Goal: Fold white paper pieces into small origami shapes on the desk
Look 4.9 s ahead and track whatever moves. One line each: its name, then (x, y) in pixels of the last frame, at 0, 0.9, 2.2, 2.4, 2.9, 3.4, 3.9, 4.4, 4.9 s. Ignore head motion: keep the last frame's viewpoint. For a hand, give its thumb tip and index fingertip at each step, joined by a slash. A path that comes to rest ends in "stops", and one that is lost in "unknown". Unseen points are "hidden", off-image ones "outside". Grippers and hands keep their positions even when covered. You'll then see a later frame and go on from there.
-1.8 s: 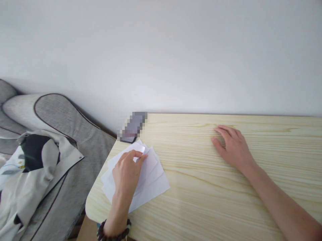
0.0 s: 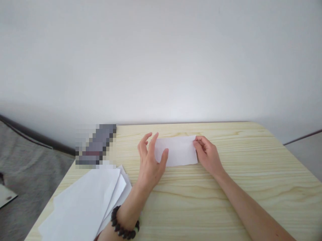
small white paper sheet: (177, 151) (177, 148) (179, 156) (179, 153) (178, 143) (178, 144) (179, 153) (182, 160) (180, 159)
left hand: (165, 149)/(159, 134) (163, 147)/(156, 134) (167, 151)/(167, 148) (166, 152)/(167, 148) (168, 146)/(169, 149) (170, 148)/(168, 149) (172, 151)/(169, 152) (168, 149)/(169, 148) (173, 151)/(169, 149)
right hand: (193, 141)/(191, 143) (190, 144)/(189, 146) (197, 147)/(192, 146) (197, 146)/(191, 145) (199, 138)/(195, 135) (190, 148)/(187, 150) (189, 149)/(186, 148) (194, 151)/(183, 150) (194, 153)/(182, 147)

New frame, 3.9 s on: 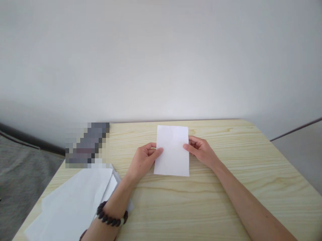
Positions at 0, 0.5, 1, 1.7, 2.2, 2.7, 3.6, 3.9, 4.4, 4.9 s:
small white paper sheet: (172, 151) (175, 157) (174, 156) (171, 155) (173, 155) (172, 155) (172, 154) (173, 154) (173, 155) (175, 160)

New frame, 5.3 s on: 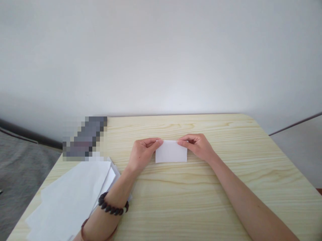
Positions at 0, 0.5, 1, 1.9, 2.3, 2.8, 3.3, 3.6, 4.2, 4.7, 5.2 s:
small white paper sheet: (171, 152) (173, 162) (170, 154) (173, 155) (171, 156) (179, 160) (177, 162) (171, 152) (170, 155) stops
left hand: (165, 141)/(164, 142) (169, 146)/(169, 147) (164, 142)/(164, 144) (164, 140)/(165, 143) (168, 146)/(167, 147) (164, 150)/(168, 153) (170, 151)/(170, 151) (163, 144)/(164, 147) (166, 149)/(169, 143) stops
right hand: (177, 143)/(176, 144) (172, 148)/(171, 151) (180, 145)/(182, 148) (183, 140)/(175, 145) (176, 148)/(175, 150) (177, 148)/(177, 152) (174, 151)/(176, 152) (175, 144)/(179, 143) (179, 151)/(172, 145) (182, 147)/(173, 143) (181, 154)/(171, 147)

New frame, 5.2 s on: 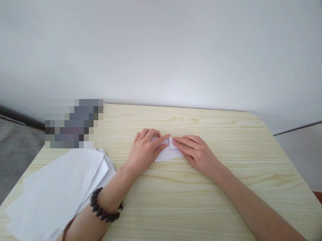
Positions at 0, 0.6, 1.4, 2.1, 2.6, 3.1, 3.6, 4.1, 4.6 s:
right hand: (182, 150)/(172, 143) (184, 149)/(173, 143) (184, 150)/(173, 147) (185, 150)/(174, 149) (184, 150)/(174, 148) (185, 151)/(176, 140) (190, 154)/(182, 148) (182, 146)/(173, 144) (187, 147)/(183, 145)

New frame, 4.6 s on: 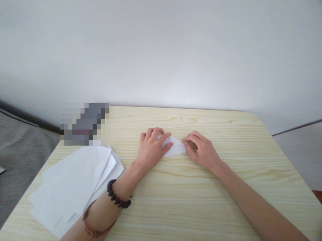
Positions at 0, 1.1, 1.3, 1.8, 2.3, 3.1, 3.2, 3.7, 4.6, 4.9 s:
small white paper sheet: (173, 146) (171, 153) (172, 154) (173, 141) (174, 133) (177, 134) stops
left hand: (170, 143)/(170, 135) (166, 140)/(170, 142) (167, 143)/(174, 144) (163, 141)/(168, 139) (170, 146)/(172, 139) (172, 151)/(178, 146) (173, 150)/(178, 146) (174, 153)/(182, 144) (175, 154)/(182, 147) (175, 154)/(182, 147)
right hand: (186, 144)/(182, 142) (183, 142)/(183, 146) (182, 141)/(180, 143) (184, 144)/(182, 133) (181, 145)/(180, 145) (184, 135)/(185, 139) (184, 135)/(186, 139) (185, 137)/(187, 139) (187, 137)/(187, 138) (189, 138)/(190, 141)

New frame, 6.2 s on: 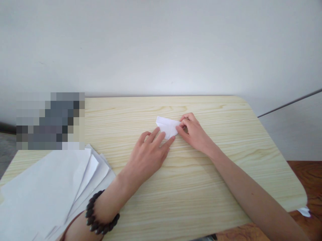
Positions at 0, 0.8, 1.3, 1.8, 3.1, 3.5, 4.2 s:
small white paper sheet: (168, 127) (168, 126) (168, 127) (169, 127) (169, 128) (167, 130) (168, 135)
left hand: (168, 148)/(175, 139) (168, 147)/(173, 139) (168, 147)/(174, 139) (168, 147)/(174, 139) (167, 148)/(172, 140) (166, 146)/(172, 142) (162, 140)/(160, 126)
right hand: (178, 126)/(180, 131) (178, 127)/(180, 128) (176, 131)/(178, 125) (182, 129)/(180, 120) (178, 129)/(173, 121) (174, 134)/(171, 122) (173, 140)/(170, 126)

